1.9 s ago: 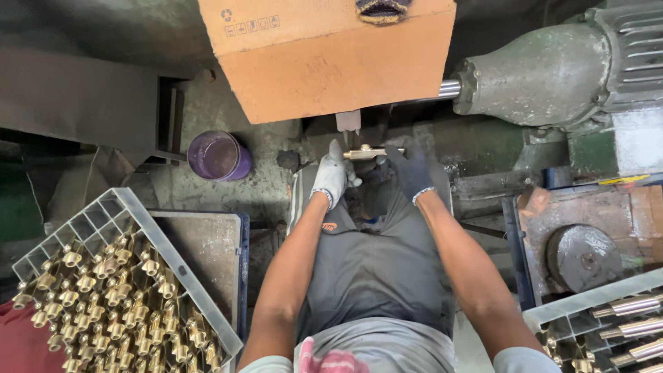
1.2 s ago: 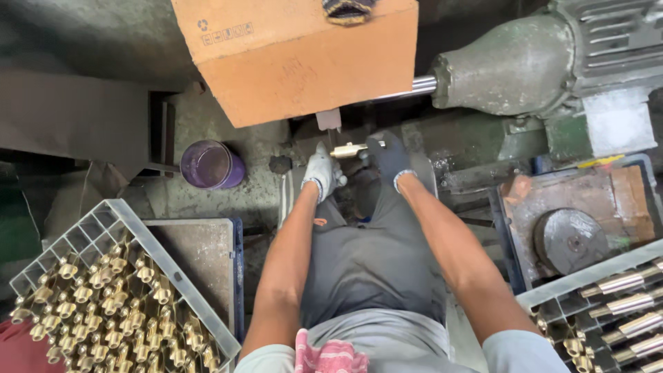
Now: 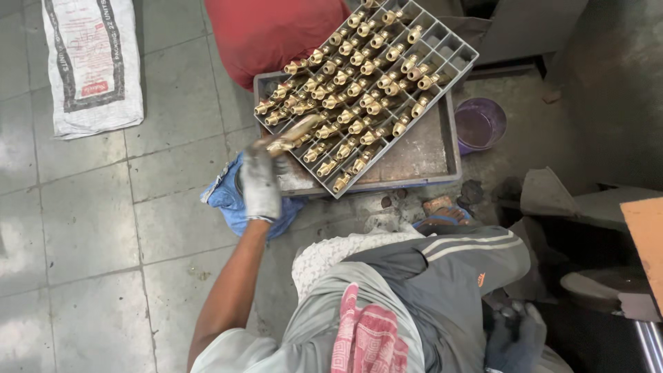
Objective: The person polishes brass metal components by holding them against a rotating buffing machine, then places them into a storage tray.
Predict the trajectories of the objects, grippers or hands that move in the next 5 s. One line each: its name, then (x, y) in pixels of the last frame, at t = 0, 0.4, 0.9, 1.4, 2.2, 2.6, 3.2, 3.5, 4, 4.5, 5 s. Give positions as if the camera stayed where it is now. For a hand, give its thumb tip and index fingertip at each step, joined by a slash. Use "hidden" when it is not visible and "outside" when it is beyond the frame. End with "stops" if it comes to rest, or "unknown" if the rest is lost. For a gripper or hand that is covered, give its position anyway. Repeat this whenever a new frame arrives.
brass handle component: (293, 134) (277, 137) (284, 132) (288, 144) stops
brass handle component: (277, 117) (277, 117) (277, 117) (279, 119) (282, 126) (523, 234) (612, 372) (603, 367) outside outside outside
left hand: (270, 157)/(274, 146) (254, 142)/(257, 142) (269, 133)/(272, 139) (263, 118)/(265, 136) (260, 113)/(253, 120) (499, 183)/(496, 186) outside outside outside outside outside
right hand: (497, 317)/(517, 307) (499, 315)/(512, 305) (521, 317)/(522, 307) (522, 320)/(523, 309) (517, 314)/(529, 306) (515, 306)/(545, 288) outside (499, 362)/(537, 356) (514, 372)/(541, 364) outside/(534, 369) outside/(532, 372)

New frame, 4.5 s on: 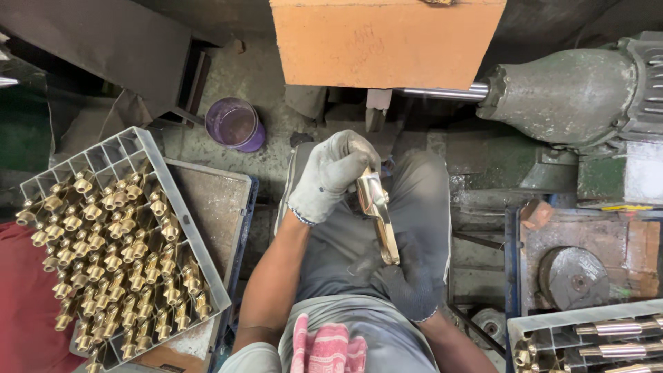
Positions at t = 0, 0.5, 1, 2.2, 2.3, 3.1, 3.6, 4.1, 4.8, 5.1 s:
brass handle component: (378, 213) (376, 218) (381, 217) (380, 217) (379, 217) (393, 173) (394, 195) (379, 211) (379, 220) (382, 219)
left hand: (364, 157)/(368, 161) (373, 159)/(373, 163) (375, 157)/(376, 162) (372, 153)/(376, 161) (369, 150)/(374, 160) (349, 176)/(362, 189) (350, 192)/(357, 202) (371, 181)/(386, 179) (361, 181)/(379, 182) (365, 182)/(379, 186)
right hand: (387, 263)/(380, 246) (381, 268)/(375, 255) (413, 261)/(371, 254) (403, 248)/(377, 268) (404, 248)/(374, 267) (379, 196)/(371, 190) (387, 212)/(383, 204) (373, 235)/(370, 212) (374, 246)/(382, 202) (376, 251)/(386, 208)

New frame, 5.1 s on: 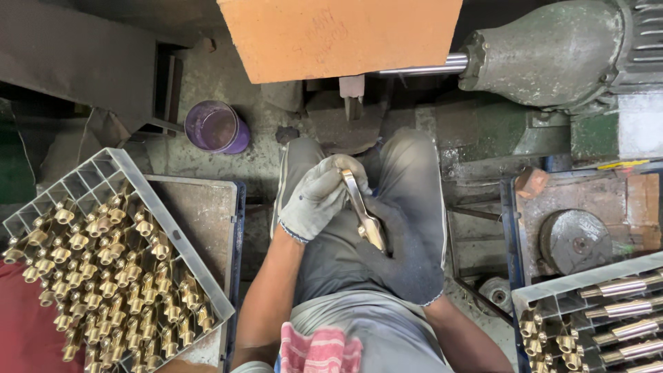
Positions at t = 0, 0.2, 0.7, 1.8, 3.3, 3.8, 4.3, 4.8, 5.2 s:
brass handle component: (365, 212) (363, 210) (358, 210) (371, 199) (368, 134) (361, 137) (352, 132) (349, 195) (354, 191)
left hand: (344, 177)/(357, 180) (331, 169)/(347, 174) (329, 171)/(348, 170) (355, 179)/(369, 169) (360, 127)/(364, 119) (351, 130)/(353, 122) (339, 123)/(348, 125) (336, 184)/(344, 173) (343, 178)/(356, 167)
right hand: (362, 245)/(367, 201) (364, 246)/(365, 204) (360, 243)/(361, 211) (365, 233)/(363, 208) (361, 136)/(363, 136) (355, 137)/(355, 134) (347, 139)/(343, 138) (342, 237)/(334, 187) (348, 233)/(341, 182)

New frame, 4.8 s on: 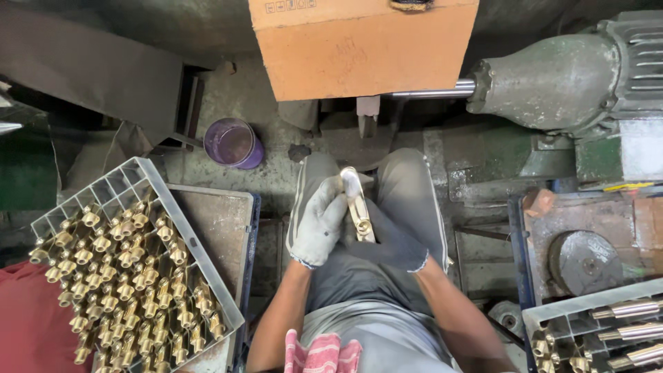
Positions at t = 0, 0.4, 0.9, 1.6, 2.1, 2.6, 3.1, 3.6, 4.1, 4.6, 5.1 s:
brass handle component: (358, 207) (363, 204) (377, 155) (381, 150) (379, 160) (367, 210) (369, 192) (373, 158) (369, 150) stops
left hand: (346, 197)/(354, 186) (353, 190)/(366, 181) (358, 147)/(364, 154) (365, 140)/(370, 146) (360, 149)/(367, 156) (355, 195)/(375, 190) (355, 182)/(368, 177) (358, 157)/(366, 152) (353, 146)/(362, 145) stops
right hand: (351, 249)/(344, 199) (356, 246)/(351, 195) (383, 150)/(381, 157) (383, 145)/(380, 152) (377, 154)/(374, 163) (350, 254)/(352, 197) (357, 225)/(355, 191) (368, 160)/(374, 165) (363, 154)/(367, 157) stops

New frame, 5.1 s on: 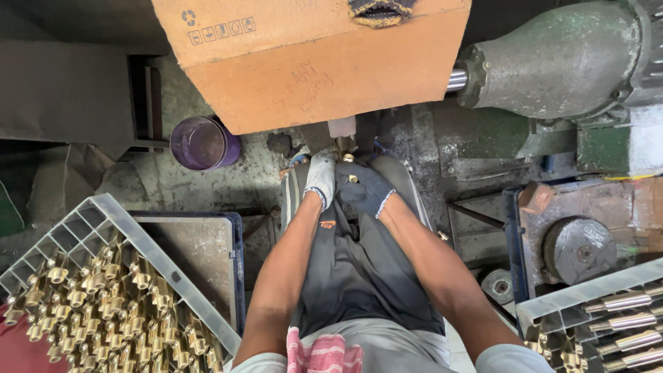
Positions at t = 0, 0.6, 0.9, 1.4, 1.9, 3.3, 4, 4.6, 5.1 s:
brass handle component: (349, 162) (351, 174) (356, 240) (344, 257) (351, 193) (349, 159) (346, 159) (339, 232) (345, 259)
left hand: (333, 155)/(342, 153) (335, 179)/(340, 174) (337, 228)/(350, 218) (326, 242)/(338, 229) (338, 182)/(348, 182) (341, 152)/(348, 151) (334, 152)/(345, 152) (322, 222)/(336, 212) (328, 243)/(340, 234)
right hand: (345, 168)/(347, 172) (347, 189)/(346, 196) (353, 285)/(346, 233) (336, 307)/(332, 240) (349, 225)/(340, 207) (339, 166)/(344, 167) (336, 169)/(336, 168) (343, 269)/(329, 236) (339, 291)/(329, 250)

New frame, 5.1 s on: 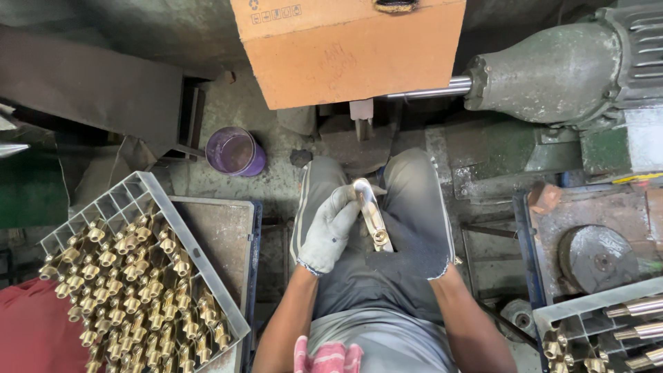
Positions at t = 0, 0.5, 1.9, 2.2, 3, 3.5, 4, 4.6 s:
brass handle component: (373, 217) (371, 179) (373, 148) (373, 145) (374, 182) (377, 149) (373, 143) (376, 218)
left hand: (358, 202)/(369, 197) (362, 171)/(375, 170) (363, 141)/(370, 139) (363, 138)/(370, 138) (347, 156)/(363, 170) (349, 134)/(352, 153) (350, 127)/(357, 150) (359, 179)/(373, 185)
right hand: (367, 244)/(360, 203) (367, 199)/(361, 186) (371, 159)/(364, 156) (367, 148)/(369, 153) (388, 199)/(374, 185) (389, 149)/(386, 144) (391, 141)/(386, 142) (377, 251)/(393, 217)

